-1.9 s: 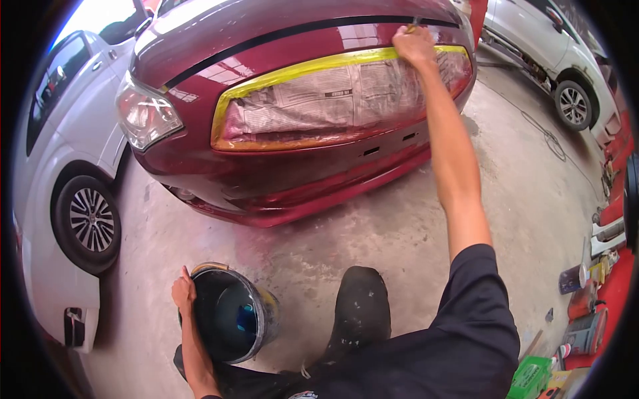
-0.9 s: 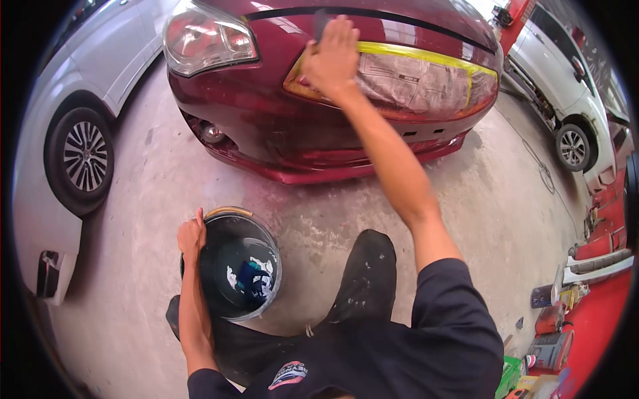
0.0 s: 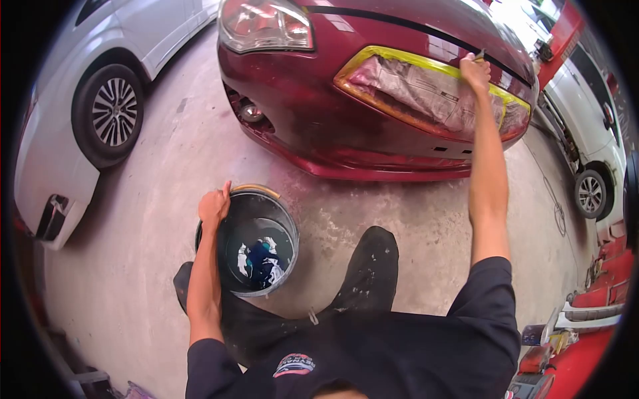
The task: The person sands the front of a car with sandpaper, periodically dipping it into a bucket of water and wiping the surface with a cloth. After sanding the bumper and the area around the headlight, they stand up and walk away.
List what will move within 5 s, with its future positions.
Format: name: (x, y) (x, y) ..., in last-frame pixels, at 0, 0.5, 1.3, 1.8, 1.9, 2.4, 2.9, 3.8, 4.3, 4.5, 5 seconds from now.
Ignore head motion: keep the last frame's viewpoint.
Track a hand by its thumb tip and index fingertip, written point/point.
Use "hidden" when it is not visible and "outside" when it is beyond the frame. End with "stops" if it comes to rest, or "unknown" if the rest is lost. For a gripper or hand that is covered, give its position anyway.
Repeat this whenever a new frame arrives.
gray sandpaper with yellow backing: (480, 56) (228, 183) (225, 197) (228, 194) (229, 194) (234, 193) (226, 193) (227, 179) (230, 174) (232, 178) (236, 176)
blue cloth: (263, 262) (263, 262) (264, 276) (283, 266) (272, 271) (272, 262) (254, 264) (245, 202) (306, 27) (349, 26) (502, 73)
left hand: (228, 183)/(221, 200) (207, 169)/(231, 173) (222, 201)/(221, 202) (225, 201)/(226, 200) (226, 199)/(227, 199) (232, 200)/(232, 200) (224, 198)/(225, 203) (215, 172)/(232, 173) (229, 178)/(224, 189) (231, 182)/(226, 193) (234, 183)/(228, 182)
right hand: (472, 51)/(481, 59) (224, 183)/(222, 185) (246, 271)/(247, 260) (268, 269)/(263, 256) (281, 272)/(272, 242) (269, 254)/(265, 249) (245, 264)/(252, 260) (251, 179)/(235, 187) (302, 37)/(309, 20) (352, 27)/(361, 17) (506, 67)/(513, 75)

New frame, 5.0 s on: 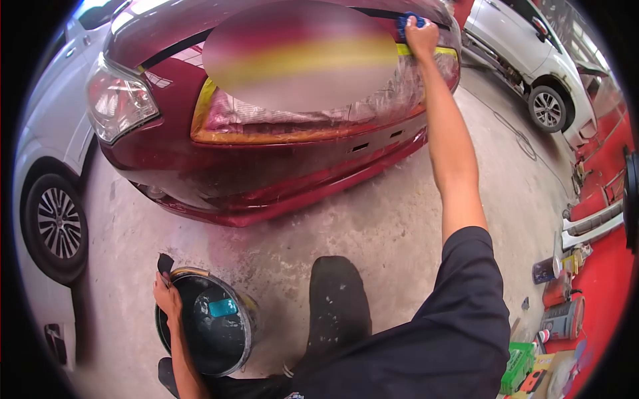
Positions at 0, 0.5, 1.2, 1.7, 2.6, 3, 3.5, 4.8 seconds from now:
gray sandpaper with yellow backing: (165, 265) (167, 264) (166, 264) (167, 267) (168, 260) (147, 263) (173, 294) (156, 304)
blue cloth: (407, 25) (316, 36) (202, 174) (391, 129) (333, 166) (176, 284) (228, 349) (229, 340)
left hand: (165, 273)/(162, 273) (167, 275)/(165, 274) (166, 274)/(161, 271) (166, 276)/(165, 278) (168, 278)/(161, 267) (148, 273)/(151, 269) (180, 305)/(180, 302) (153, 306)/(151, 295)
right hand: (408, 16)/(421, 22) (314, 19)/(318, 13) (210, 179)/(191, 160) (393, 125)/(408, 114) (338, 166)/(344, 166) (168, 287)/(178, 282) (219, 367)/(211, 342) (215, 313)/(220, 310)

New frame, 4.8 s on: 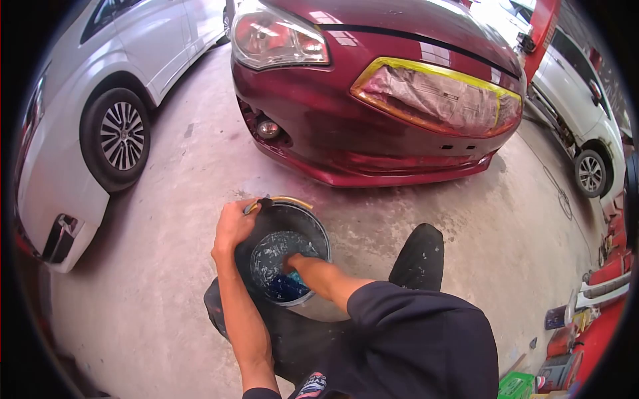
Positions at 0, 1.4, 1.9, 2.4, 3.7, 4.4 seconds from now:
gray sandpaper with yellow backing: (258, 205) (263, 218) (271, 220) (275, 222) (377, 62) (381, 52)
left hand: (255, 205)/(256, 196) (265, 219)/(265, 216) (271, 223)/(271, 218) (276, 226)/(275, 222) (369, 74)/(374, 52) (373, 67)/(379, 39)
right hand: (275, 256)/(279, 256) (466, 70)/(470, 56) (392, 46)/(419, 39) (342, 51)/(362, 31) (458, 44)/(461, 44) (458, 46)/(461, 44)

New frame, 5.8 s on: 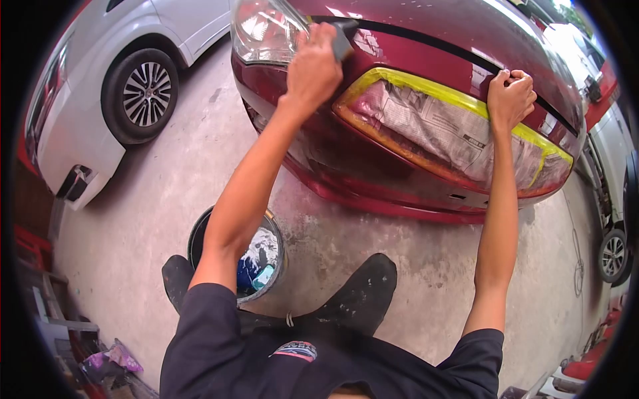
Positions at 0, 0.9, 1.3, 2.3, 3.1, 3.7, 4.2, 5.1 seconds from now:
gray sandpaper with yellow backing: (341, 40) (355, 45) (326, 36) (332, 41) (362, 47) (337, 40) (372, 53) (397, 55)
left hand: (336, 50)/(327, 25) (350, 56)/(338, 32) (325, 45)/(317, 22) (328, 54)/(321, 27) (356, 57)/(345, 30) (342, 47)/(324, 25) (365, 71)/(366, 38) (380, 68)/(390, 40)

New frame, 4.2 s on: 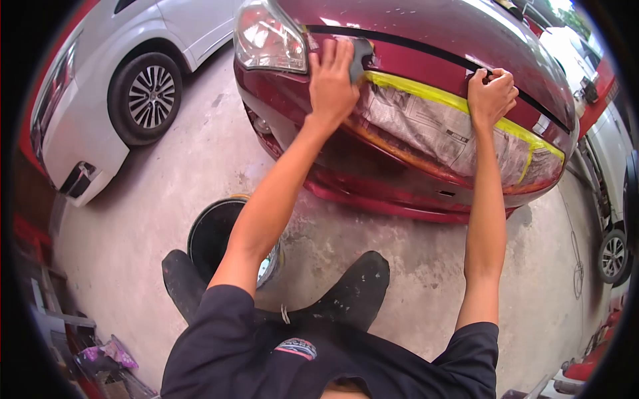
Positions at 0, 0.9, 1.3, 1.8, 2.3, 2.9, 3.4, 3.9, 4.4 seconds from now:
gray sandpaper with yellow backing: (358, 58) (381, 59) (389, 54) (363, 57) (421, 69) (386, 58) (438, 79) (409, 75) (388, 72)
left hand: (353, 75)/(353, 45) (366, 71)/(374, 46) (375, 65)/(384, 39) (361, 66)/(371, 40) (408, 73)/(410, 53) (389, 68)/(390, 44) (418, 81)/(432, 60) (396, 80)/(412, 58) (376, 74)/(402, 54)
right hand: (483, 68)/(497, 70) (483, 71)/(496, 73) (483, 72)/(495, 73) (482, 70)/(496, 73) (482, 71)/(496, 72) (480, 70)/(495, 70) (480, 71)/(495, 72) (484, 71)/(497, 72) (520, 95)/(526, 93)

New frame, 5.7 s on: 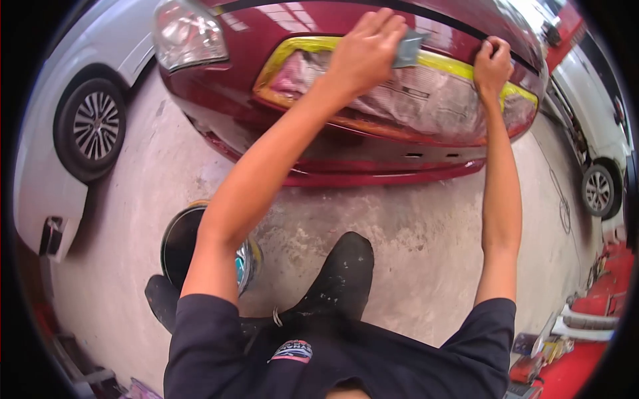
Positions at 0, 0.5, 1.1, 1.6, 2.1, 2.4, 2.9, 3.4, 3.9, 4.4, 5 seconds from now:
gray sandpaper with yellow backing: (406, 49) (291, 50) (277, 65) (249, 31) (262, 103) (251, 90) (204, 77) (202, 77) (228, 86) (193, 75) (198, 74)
left hand: (389, 50)/(403, 27) (285, 65)/(271, 26) (276, 76)/(260, 39) (251, 52)/(230, 18) (266, 120)/(245, 89) (255, 111)/(233, 81) (215, 90)/(192, 69) (214, 74)/(196, 66) (229, 91)/(219, 76) (193, 83)/(188, 73) (200, 85)/(193, 69)

